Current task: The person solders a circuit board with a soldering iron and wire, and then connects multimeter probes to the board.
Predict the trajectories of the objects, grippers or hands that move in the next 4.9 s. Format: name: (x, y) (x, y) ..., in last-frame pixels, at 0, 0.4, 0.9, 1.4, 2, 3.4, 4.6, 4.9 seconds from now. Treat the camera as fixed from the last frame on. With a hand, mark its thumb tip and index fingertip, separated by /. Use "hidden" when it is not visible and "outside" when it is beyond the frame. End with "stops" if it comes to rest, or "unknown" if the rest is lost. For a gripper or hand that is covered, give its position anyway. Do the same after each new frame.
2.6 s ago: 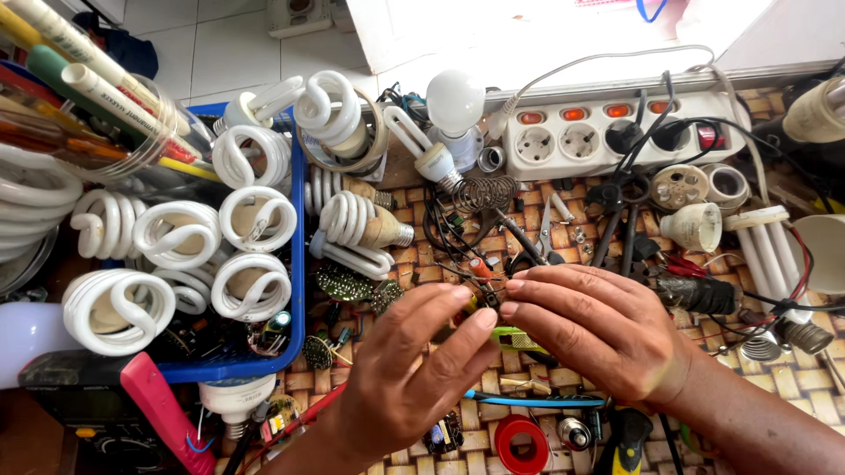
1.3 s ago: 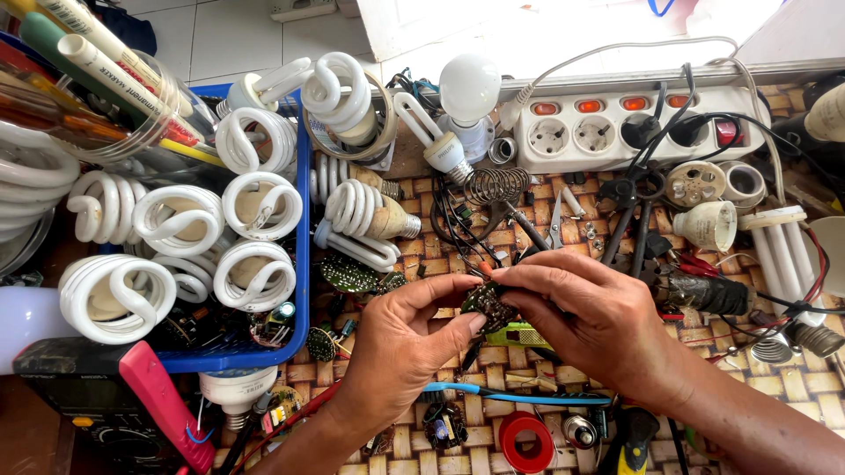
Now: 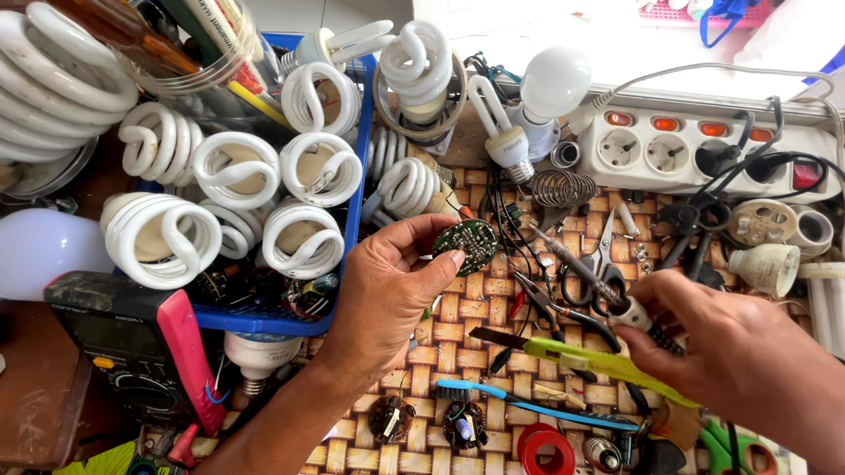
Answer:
round green circuit board: (465, 245) (473, 259) (476, 254) (477, 258) (478, 266) (482, 260) stops
soldering iron: (621, 306) (587, 287) (614, 288) (619, 285) (615, 288) (610, 292) (611, 304) (608, 301)
left hand: (463, 258)/(458, 220) (470, 268)/(468, 234) (470, 263)/(475, 229) (476, 263)/(479, 236) (475, 273)/(484, 243) (478, 267)/(475, 237) stops
right hand: (624, 347)/(649, 317) (594, 323)/(600, 274) (603, 309)/(629, 274) (614, 304)/(637, 270) (605, 304)/(631, 270) (589, 296)/(631, 275) (598, 310)/(621, 278) (597, 311)/(620, 283)

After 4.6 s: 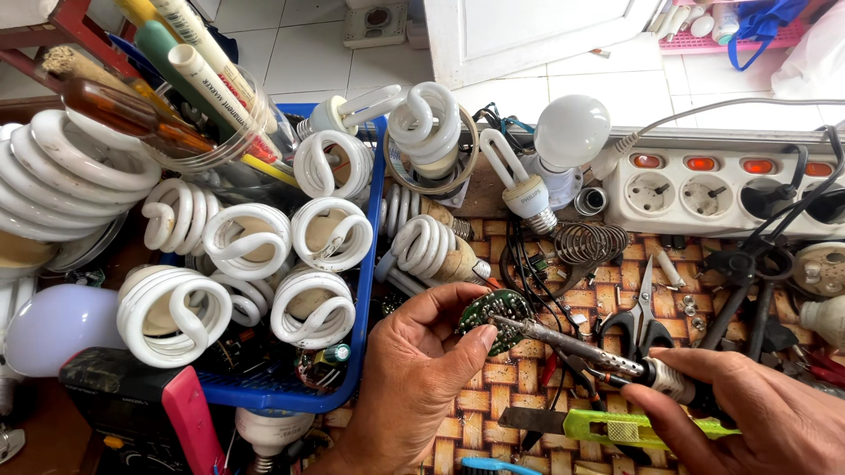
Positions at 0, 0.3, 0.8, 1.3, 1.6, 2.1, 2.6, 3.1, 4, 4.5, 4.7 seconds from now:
round green circuit board: (495, 319) (495, 320) (496, 321) (493, 323) (491, 322) (492, 325) (490, 325) (496, 333) (488, 331) (509, 355) (516, 389)
soldering iron: (650, 373) (647, 370) (648, 368) (653, 361) (652, 363) (652, 368) (655, 367) (655, 375) (688, 335) (646, 380) (644, 397)
left hand: (495, 335)/(489, 295) (491, 333)/(488, 293) (492, 335)/(491, 294) (489, 333)/(489, 294) (489, 330)/(490, 293) (491, 333)/(492, 297) (490, 333)/(493, 299) (491, 339)/(496, 306) (484, 344)/(493, 309) (505, 364)/(517, 335) (511, 396)/(523, 363)
right hand: (636, 377)/(659, 339) (635, 378)/(659, 345) (632, 369)/(663, 341) (626, 365)/(675, 337) (625, 371)/(671, 339) (628, 371)/(676, 343) (637, 369)/(679, 342) (635, 377)/(671, 351) (645, 376)/(672, 332) (610, 419)/(656, 424) (603, 452)/(639, 443)

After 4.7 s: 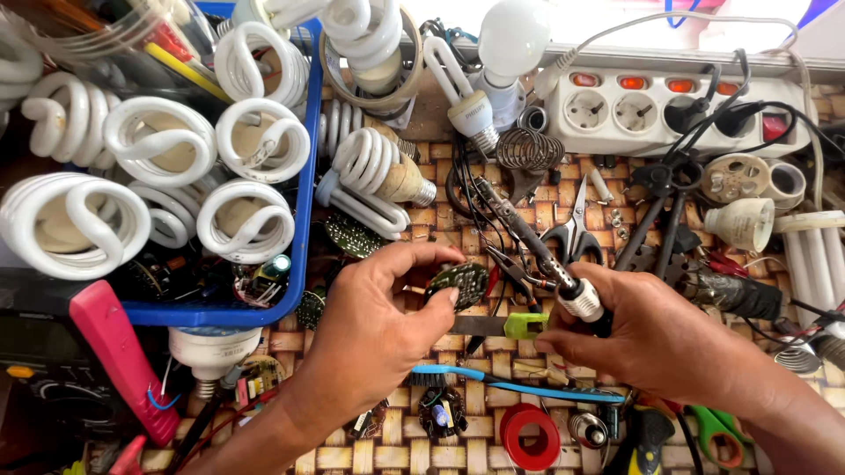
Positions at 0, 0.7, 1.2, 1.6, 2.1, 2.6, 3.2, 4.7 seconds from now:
round green circuit board: (457, 285) (451, 342) (446, 325) (492, 336) (469, 261) (499, 240) (502, 243) (483, 239)
soldering iron: (572, 290) (564, 332) (555, 288) (552, 251) (579, 215) (588, 240) (568, 263) (597, 260)
blue toothbrush: (515, 385) (515, 385) (538, 368) (523, 388) (502, 371) stops
left hand: (452, 291)/(464, 261) (447, 351)/(454, 318) (442, 333)/(448, 296) (489, 342)/(501, 309) (469, 267)/(465, 238) (495, 245)/(487, 219) (501, 254)/(494, 227) (478, 243)/(483, 217)
right hand: (536, 341)/(566, 331) (551, 363)/(584, 342) (534, 327)/(548, 323) (514, 294)/(513, 283) (534, 252)/(531, 226) (535, 249)/(544, 246) (517, 270)/(525, 270) (544, 305)/(558, 249)

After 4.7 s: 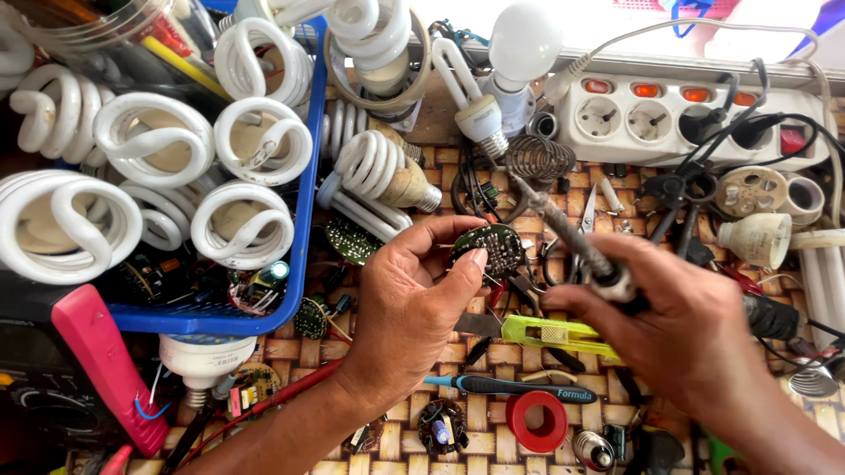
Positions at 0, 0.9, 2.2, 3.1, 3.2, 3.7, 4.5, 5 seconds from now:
round green circuit board: (488, 249) (478, 251) (473, 258) (479, 259) stops
soldering iron: (607, 274) (621, 281) (615, 285) (623, 284) stops
right hand: (550, 320)/(566, 261) (602, 292)/(610, 250) (598, 290)/(607, 250) (605, 283)/(613, 254) stops

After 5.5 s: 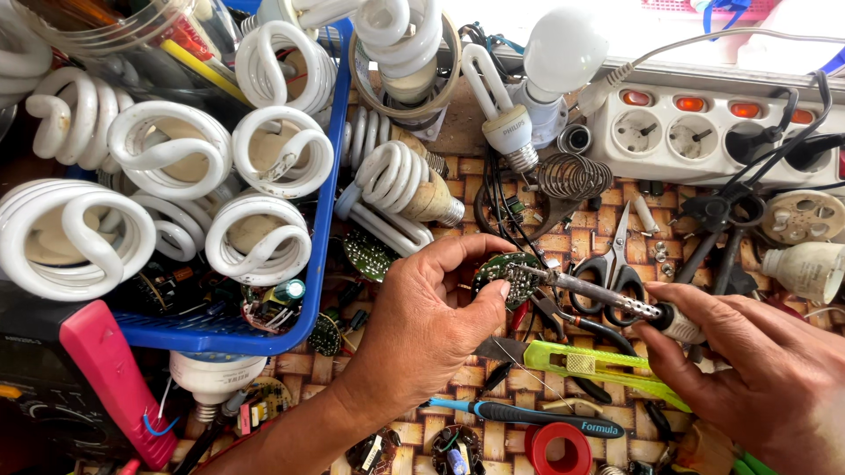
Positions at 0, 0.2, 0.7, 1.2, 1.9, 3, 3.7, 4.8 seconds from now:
right hand: (644, 315)/(651, 284) (643, 318)/(656, 282) (643, 316)/(655, 282) (643, 316)/(656, 286) (643, 323)/(656, 286) (646, 320)/(661, 289) (644, 325)/(660, 292) (643, 342)/(656, 300)

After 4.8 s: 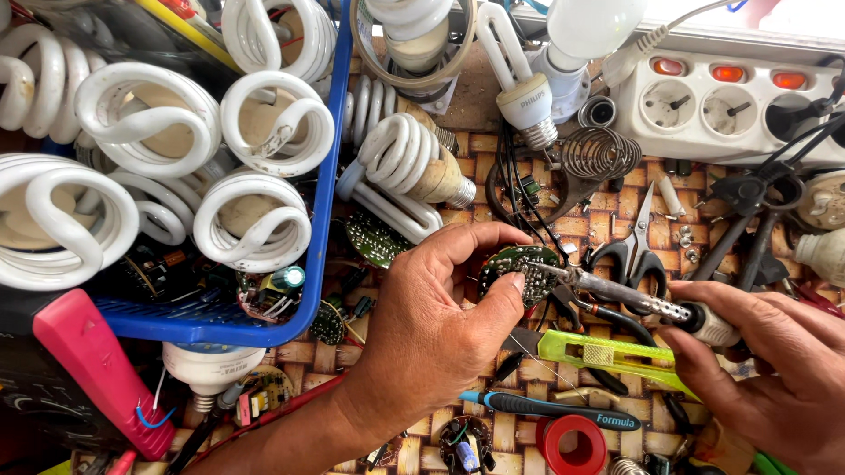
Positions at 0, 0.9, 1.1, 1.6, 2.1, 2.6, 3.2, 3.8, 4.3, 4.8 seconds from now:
round green circuit board: (519, 274) (518, 274) (519, 275) (522, 276) (523, 276) (526, 274) (537, 267) (530, 270) (523, 278) (528, 268)
soldering iron: (692, 317) (683, 318) (683, 319) (689, 319) (689, 316) (691, 314) (698, 313) (720, 312) (711, 316) (704, 315)
left hand: (518, 278)/(535, 251) (511, 280)/(535, 252) (512, 281)/(535, 254) (516, 280)/(538, 249) (518, 278)/(539, 250) (520, 283)/(544, 246) (530, 289)/(548, 240) (525, 287)/(548, 240) (514, 289)/(548, 250) (527, 285)/(536, 243)
right hand: (662, 332)/(678, 287) (657, 328)/(675, 286) (656, 326)/(679, 288) (661, 322)/(684, 287) (662, 316)/(686, 285) (665, 318)/(687, 283) (673, 315)/(690, 281) (688, 328)/(698, 283) (683, 333)/(700, 282) (677, 326)/(695, 285)

